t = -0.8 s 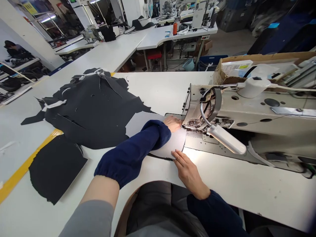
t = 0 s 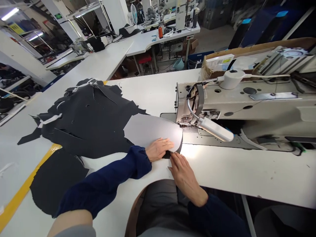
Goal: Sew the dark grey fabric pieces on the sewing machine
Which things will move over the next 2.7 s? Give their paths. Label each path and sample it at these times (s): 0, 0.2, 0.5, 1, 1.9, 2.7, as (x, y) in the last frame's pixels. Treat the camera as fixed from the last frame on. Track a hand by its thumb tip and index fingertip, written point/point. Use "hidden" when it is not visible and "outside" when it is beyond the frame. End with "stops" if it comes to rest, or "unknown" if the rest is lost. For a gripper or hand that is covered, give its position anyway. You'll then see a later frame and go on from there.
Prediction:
small rounded two-tone grey fabric piece: (152, 132) (152, 132) (153, 131) (153, 126) (152, 119) (152, 118)
left hand: (163, 150)/(174, 147) (168, 152)/(176, 148) (171, 148)/(178, 145) (171, 143)/(174, 142) (177, 129)/(177, 128) (168, 126)/(173, 123)
right hand: (171, 166)/(170, 158) (161, 169)/(163, 157) (161, 165)/(163, 154) (163, 157)/(166, 147) (169, 139)/(169, 134) (178, 150)/(176, 144)

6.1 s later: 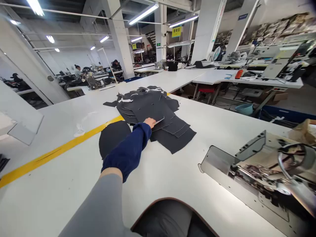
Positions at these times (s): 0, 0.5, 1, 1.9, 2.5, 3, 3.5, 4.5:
large dark grey fabric panel: (150, 107) (161, 131) (163, 132) (163, 129) (163, 125) (163, 123) (165, 123) (168, 125)
small rounded two-tone grey fabric piece: (113, 136) (113, 136) (116, 139) (193, 169) (193, 167) (192, 158) (197, 158) (200, 160)
left hand: (157, 126)/(158, 126) (137, 156)/(140, 145) (116, 159)/(121, 146) (215, 196)/(225, 189) (225, 186)/(221, 182) (221, 174)/(218, 171) unknown

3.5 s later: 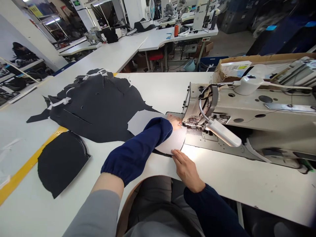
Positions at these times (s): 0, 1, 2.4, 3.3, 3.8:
small rounded two-tone grey fabric piece: (154, 129) (158, 130) (158, 120) (157, 115) (157, 115)
right hand: (181, 160)/(172, 156) (168, 166)/(167, 158) (163, 146)/(167, 138) (174, 148)/(174, 140) (179, 164)/(178, 155)

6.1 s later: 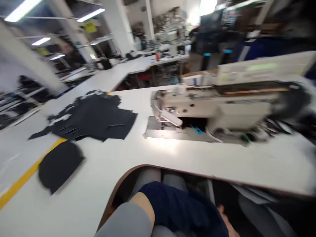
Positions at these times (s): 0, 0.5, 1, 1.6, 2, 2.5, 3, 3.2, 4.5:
large dark grey fabric panel: (94, 113) (88, 111) (82, 122) (91, 120) (98, 121) (95, 118) (99, 118) (99, 118) (98, 113)
small rounded two-tone grey fabric piece: (60, 165) (60, 165) (60, 165) (57, 159) (38, 146) (134, 135) (136, 134) (135, 134) (137, 126)

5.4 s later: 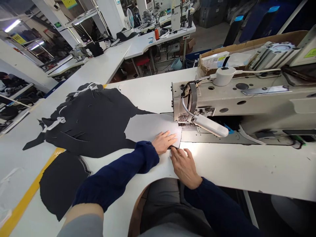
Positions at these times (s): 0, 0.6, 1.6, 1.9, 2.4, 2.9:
small rounded two-tone grey fabric piece: (152, 130) (152, 125) (151, 121) (151, 119) stops
left hand: (168, 144)/(177, 140) (163, 139)/(175, 138) (169, 135)/(176, 131) (171, 129)/(176, 125) (171, 128)/(176, 124) (161, 126)/(167, 122)
right hand: (173, 155)/(170, 152) (176, 150)/(174, 146) (178, 140)/(175, 135) (176, 137)/(175, 132) (180, 142)/(177, 137) (179, 142)/(177, 138)

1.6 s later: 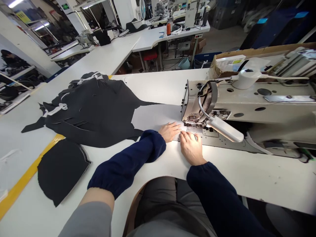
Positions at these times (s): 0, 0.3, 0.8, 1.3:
left hand: (173, 135)/(181, 131) (176, 129)/(182, 125) (176, 127)/(182, 124) (166, 124)/(173, 121)

